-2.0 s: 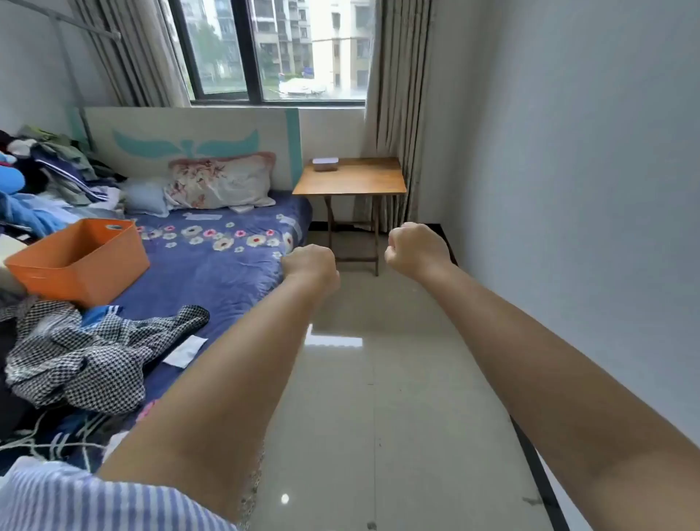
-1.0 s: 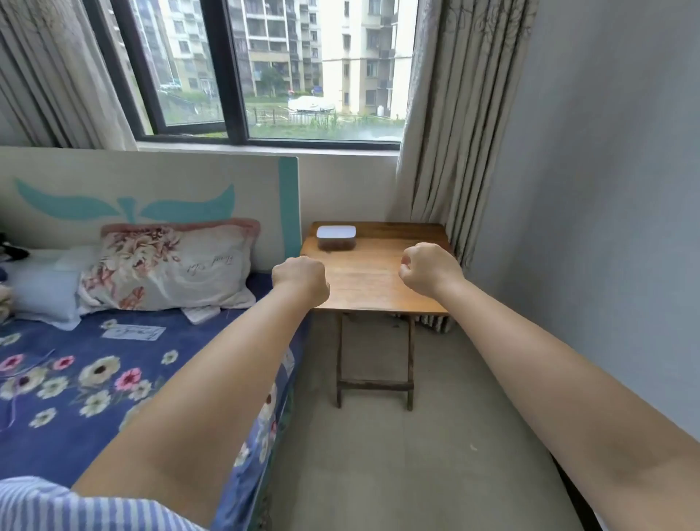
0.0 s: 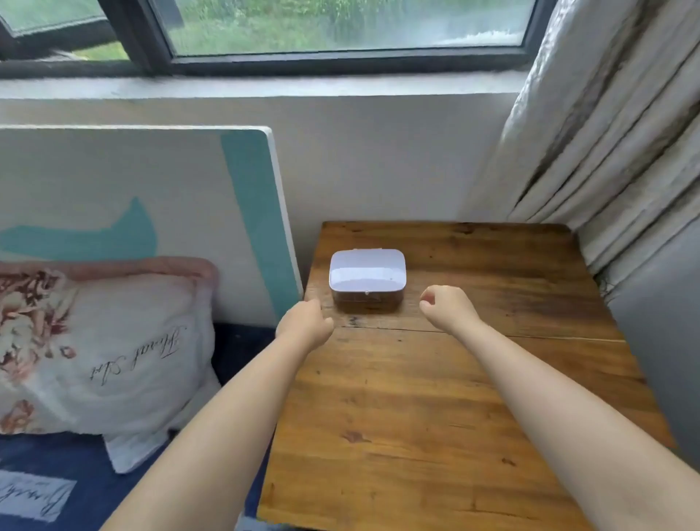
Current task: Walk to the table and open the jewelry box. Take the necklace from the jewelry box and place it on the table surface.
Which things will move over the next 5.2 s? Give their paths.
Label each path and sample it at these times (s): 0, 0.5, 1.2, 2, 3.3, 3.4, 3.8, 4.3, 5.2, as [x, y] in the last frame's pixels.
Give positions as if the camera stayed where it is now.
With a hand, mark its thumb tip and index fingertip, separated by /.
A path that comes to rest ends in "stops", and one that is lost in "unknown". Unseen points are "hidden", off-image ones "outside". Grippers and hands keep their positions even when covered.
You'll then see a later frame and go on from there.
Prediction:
clear jewelry box with white lid: [367, 276] [367, 270] [369, 404] [370, 418] stops
silver necklace with sparkly pendant: hidden hidden hidden hidden [505, 314] [513, 328] [541, 377] [548, 407] [556, 432]
rose gold necklace with pale pendant: hidden hidden hidden [362, 443] [579, 349] [624, 335] [586, 412] [592, 431] [591, 435]
left hand: [324, 313]/[318, 309] [339, 284]/[338, 274] [325, 419]/[332, 416] [321, 442]/[331, 442] [503, 323]/[507, 313] [523, 331]/[531, 327] [528, 453]/[539, 453] [538, 521]/[562, 517] [567, 514]/[566, 518]
right hand: [430, 300]/[423, 304] [393, 281]/[399, 272] [403, 421]/[407, 411] [368, 449]/[372, 444] [600, 321]/[598, 325] [629, 329]/[627, 332] [628, 471]/[630, 472] [633, 517]/[629, 530] outside

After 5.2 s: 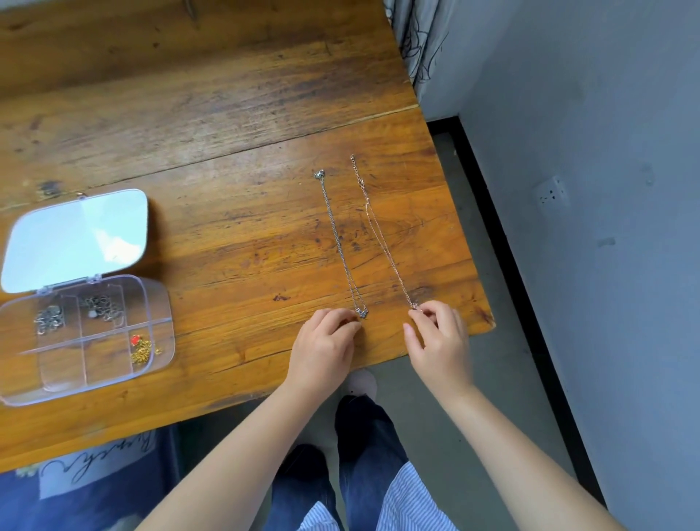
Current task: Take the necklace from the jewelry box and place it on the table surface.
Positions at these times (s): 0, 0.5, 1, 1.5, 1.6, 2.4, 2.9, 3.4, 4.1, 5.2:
silver necklace with round pendant: [102, 309] [102, 309] [105, 315] [109, 313] [106, 314] outside [300, 56] [301, 75] [304, 83] [304, 83]
gold necklace with red pendant: [140, 348] [140, 348] [133, 351] [127, 353] [125, 353] outside [389, 84] [393, 38] [329, 24] [330, 93]
left hand: [346, 329]/[353, 329] [191, 359]/[203, 352] [69, 325]/[79, 320] [90, 375]/[76, 348] [83, 319]/[86, 311] outside [321, 114]/[323, 116] [312, 136]/[303, 150] [279, 101]/[277, 119] [74, 274]/[93, 271]
right hand: [410, 322]/[412, 317] [284, 340]/[283, 332] [157, 395]/[133, 380] [160, 383]/[134, 375] [142, 361]/[124, 363] outside [366, 117]/[362, 116] [389, 30]/[382, 32] [341, 11]/[331, 17] [172, 233]/[167, 228]

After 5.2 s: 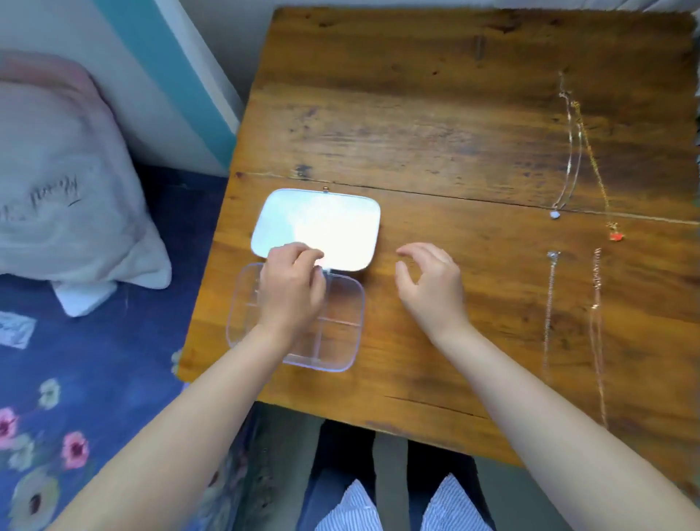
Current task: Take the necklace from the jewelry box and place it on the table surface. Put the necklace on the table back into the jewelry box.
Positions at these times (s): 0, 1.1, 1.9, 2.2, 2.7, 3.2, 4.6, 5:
silver necklace with round pendant: [571, 153] [571, 153] [571, 153] [571, 153] [571, 153] [571, 153] [540, 191] [386, 286]
silver necklace with round pendant: hidden [290, 274] [689, 139] outside [630, 178] [631, 189] [647, 238] [474, 325]
left hand: [314, 269]/[318, 265] [236, 290]/[239, 276] [518, 237]/[487, 186] [517, 240]/[485, 187] [514, 239]/[485, 185] [507, 261]/[471, 221] [499, 232]/[509, 241] [390, 240]/[411, 252]
right hand: [402, 266]/[395, 257] [320, 259]/[308, 273] outside outside [636, 234]/[621, 250] [629, 252]/[619, 242] [658, 299]/[663, 313] [541, 275]/[556, 287]

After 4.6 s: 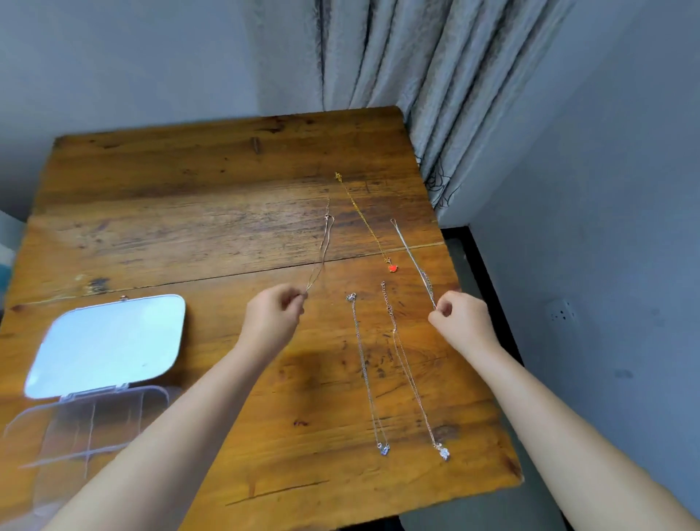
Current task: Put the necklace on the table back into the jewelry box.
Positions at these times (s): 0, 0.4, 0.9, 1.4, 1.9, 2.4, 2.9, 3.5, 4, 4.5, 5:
silver necklace with sparkly pendant: [366, 376] [366, 376] [366, 376] [366, 376] [366, 376] [366, 376] [360, 374] [362, 371] outside outside outside
rose gold necklace with pale pendant: [408, 370] [408, 370] [408, 370] [408, 370] [408, 370] [408, 370] [401, 376] [406, 391] [305, 455] outside outside
silver necklace with round pendant: [323, 250] [120, 398] outside outside [50, 435] stops
silver necklace with round pendant: [416, 265] [233, 402] [19, 447] [51, 420] [101, 423] stops
left hand: [294, 294]/[307, 299] [83, 356]/[62, 371] outside outside outside/[25, 430] [192, 497]/[210, 484] [372, 457]/[369, 443] [372, 436]/[360, 434] outside outside outside
right hand: [437, 311]/[439, 322] [247, 341]/[235, 354] outside [31, 399]/[1, 409] [101, 435]/[82, 426] [379, 460]/[382, 443] [444, 476]/[445, 480] [478, 495]/[472, 496] [411, 461]/[404, 492] outside outside

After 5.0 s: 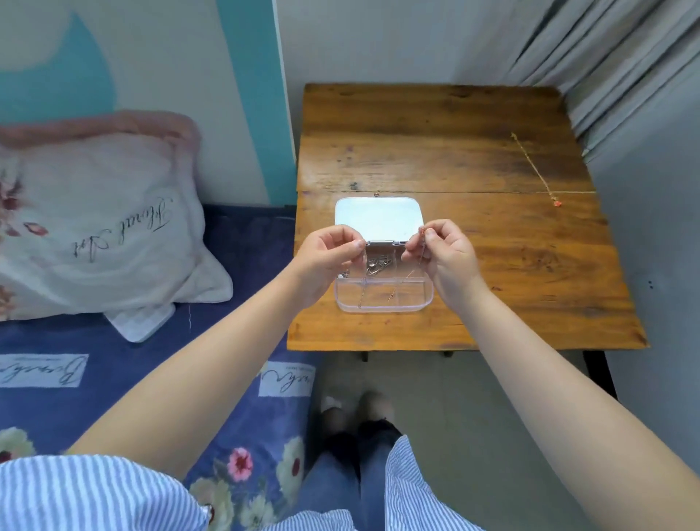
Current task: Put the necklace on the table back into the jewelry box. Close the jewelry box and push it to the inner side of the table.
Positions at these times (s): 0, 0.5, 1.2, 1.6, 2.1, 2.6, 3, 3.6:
clear jewelry box with white lid: [383, 272] [383, 272] [383, 272] [383, 272] [383, 279] [384, 263] [377, 132] [362, 123]
silver necklace with sparkly pendant: [362, 268] [350, 264] [355, 293] [355, 291] hidden hidden hidden hidden
rose gold necklace with pale pendant: [420, 261] [403, 269] [385, 292] [381, 292] hidden hidden hidden hidden
left hand: [363, 245]/[362, 249] [351, 243]/[353, 248] [359, 276]/[355, 280] [340, 296]/[330, 283] [325, 279]/[327, 289] [341, 282]/[342, 263] [341, 156]/[348, 146] [334, 130]/[326, 127]
right hand: [424, 231]/[420, 233] [410, 239]/[404, 240] [398, 276]/[390, 274] [416, 237]/[424, 230] [437, 276]/[428, 263] [416, 288]/[417, 273] [410, 151]/[407, 138] [389, 129]/[392, 125]

